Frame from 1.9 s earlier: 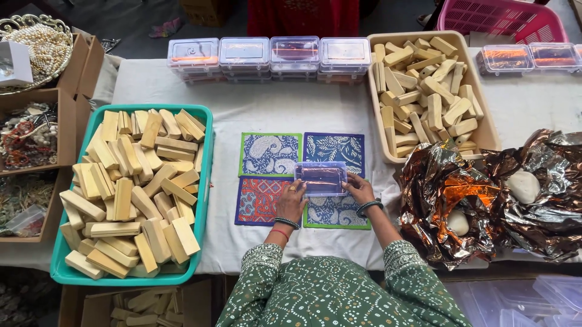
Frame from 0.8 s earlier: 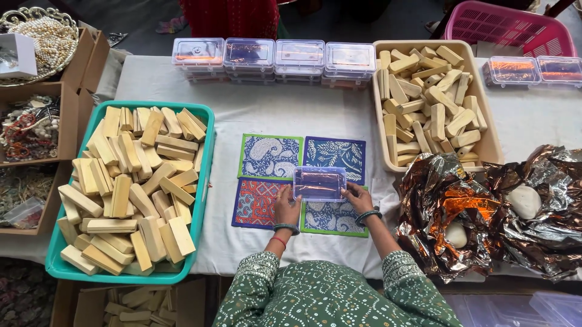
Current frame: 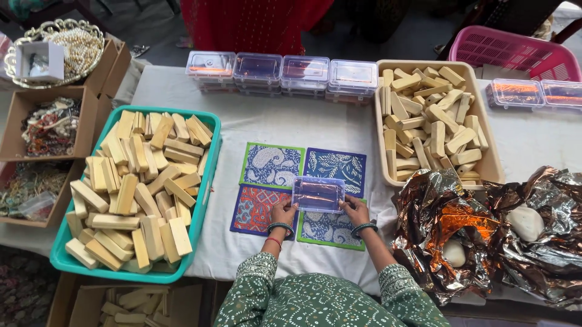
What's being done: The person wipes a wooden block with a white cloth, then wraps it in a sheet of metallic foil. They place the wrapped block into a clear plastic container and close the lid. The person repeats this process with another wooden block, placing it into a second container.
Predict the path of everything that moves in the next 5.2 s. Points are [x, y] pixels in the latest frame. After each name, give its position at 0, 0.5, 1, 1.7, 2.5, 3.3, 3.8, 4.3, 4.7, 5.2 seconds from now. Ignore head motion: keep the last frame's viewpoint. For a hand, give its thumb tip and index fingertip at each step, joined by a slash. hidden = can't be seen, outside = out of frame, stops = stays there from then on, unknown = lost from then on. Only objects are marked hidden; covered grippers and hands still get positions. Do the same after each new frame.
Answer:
clear plastic container with foil-wrapped blocks: [318, 194] [316, 192] [297, 173] [160, 92] [175, 92] [172, 81] [172, 82] [179, 80] stops
left hand: [297, 204]/[293, 200] [296, 200]/[293, 196] [276, 184]/[272, 179] [151, 109]/[141, 111] [159, 102]/[150, 102] [179, 88]/[168, 93] [186, 96]/[177, 86] [276, 169]/[278, 169] [283, 210]/[288, 210] [274, 212]/[279, 210]
right hand: [340, 201]/[343, 194] [340, 203]/[343, 197] [335, 190]/[334, 184] [329, 204]/[341, 192] [339, 214]/[349, 205] [335, 214]/[345, 206] [334, 216]/[343, 207] [324, 196]/[335, 186] [335, 216]/[341, 202] [382, 211]/[383, 205]

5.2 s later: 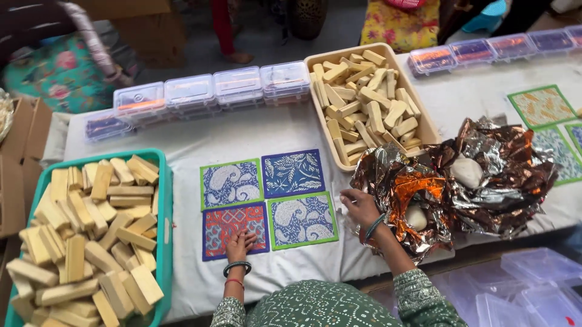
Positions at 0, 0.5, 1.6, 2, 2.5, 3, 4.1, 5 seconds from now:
pale wooden block: hidden hidden [262, 216] [259, 212] [272, 214] [263, 220] [262, 213] [262, 232]
white cloth: [346, 207] [346, 207] [346, 207] [312, 200] [259, 184] [243, 205] [270, 211] [245, 211]
left hand: [242, 232]/[247, 228] [252, 236]/[252, 228] [252, 210]/[265, 211] [248, 205]/[263, 205] [265, 202]/[275, 199] [247, 199]/[261, 188] [266, 211]/[268, 211] [245, 212]/[264, 202]
right hand: [341, 200]/[340, 194] [356, 138]/[360, 122] [314, 221]/[305, 197] [320, 210]/[318, 201] [266, 190]/[263, 180] [256, 213]/[251, 201] [278, 208]/[277, 205] [251, 220]/[247, 209]

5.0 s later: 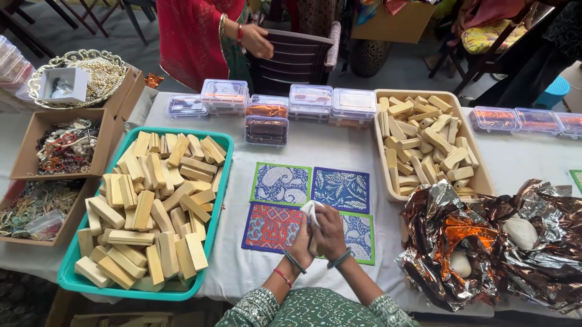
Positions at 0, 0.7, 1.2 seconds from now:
pale wooden block: [314, 238] [321, 227] [295, 231]
white cloth: [311, 213] [325, 207] [367, 208]
left hand: [302, 215]/[322, 211] [325, 224]/[322, 220] [301, 228]/[295, 228]
right hand: [313, 223]/[312, 212] [332, 217]/[329, 208] [319, 179]/[322, 175]

